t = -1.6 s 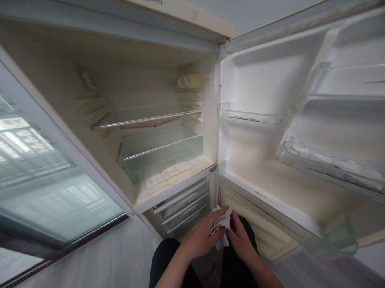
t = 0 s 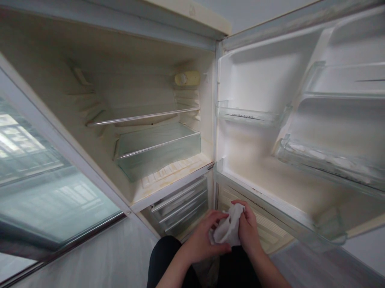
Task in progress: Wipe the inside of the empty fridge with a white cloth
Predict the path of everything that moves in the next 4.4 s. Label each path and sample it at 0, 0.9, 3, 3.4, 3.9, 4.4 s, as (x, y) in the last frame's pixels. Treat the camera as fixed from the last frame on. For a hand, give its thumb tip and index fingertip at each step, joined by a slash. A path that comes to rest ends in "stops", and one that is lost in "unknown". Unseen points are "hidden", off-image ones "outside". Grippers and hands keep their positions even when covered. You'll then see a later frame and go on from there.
white cloth: (229, 227) (201, 251) (248, 231) (242, 200) (237, 175) (234, 158)
left hand: (233, 254)/(229, 218) (218, 211)/(216, 217) (223, 197)/(222, 195) (235, 195)/(235, 180) (240, 186)/(237, 182) (243, 186)/(237, 179)
right hand: (237, 209)/(232, 206) (225, 222)/(212, 226) unknown

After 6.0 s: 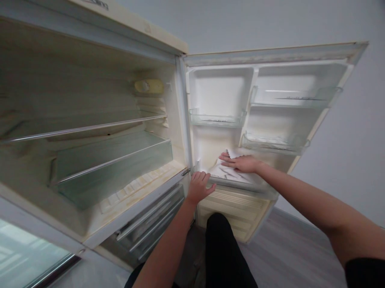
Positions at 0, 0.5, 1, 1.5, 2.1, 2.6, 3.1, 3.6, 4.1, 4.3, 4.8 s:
white cloth: hidden (252, 166) (253, 171) (208, 167) (253, 175) (232, 170) (211, 176) (205, 185) (226, 188) (230, 185) (219, 182)
left hand: (214, 183)/(210, 178) (214, 184)/(210, 178) (215, 183)/(211, 178) (214, 184)/(210, 180) (213, 184)/(210, 180) (210, 187)/(210, 173) (207, 189)/(207, 179) (207, 192)/(203, 177) (212, 190)/(206, 180) (216, 186)/(210, 178) (218, 185)/(211, 176)

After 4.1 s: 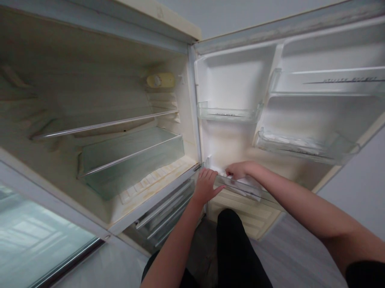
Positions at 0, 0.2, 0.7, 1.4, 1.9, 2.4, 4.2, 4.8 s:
white cloth: (239, 184) (244, 181) (233, 178) (267, 185) (248, 185) (233, 181) (224, 175) (281, 197)
right hand: (233, 182)/(228, 179) (238, 176)/(236, 177) (225, 172)/(216, 175) (267, 178)/(264, 180) (236, 173)/(242, 177) (224, 178)/(219, 182) (224, 175)/(223, 179) (278, 196)/(275, 197)

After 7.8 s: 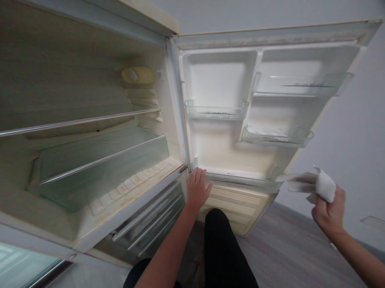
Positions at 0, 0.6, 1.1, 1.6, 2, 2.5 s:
white cloth: (254, 182) (278, 182) (241, 190) (220, 210) (200, 228) (190, 258)
left hand: (210, 183)/(205, 171) (212, 183)/(207, 171) (211, 183)/(208, 170) (208, 183)/(207, 169) (197, 213)/(196, 210) (179, 242)/(182, 244)

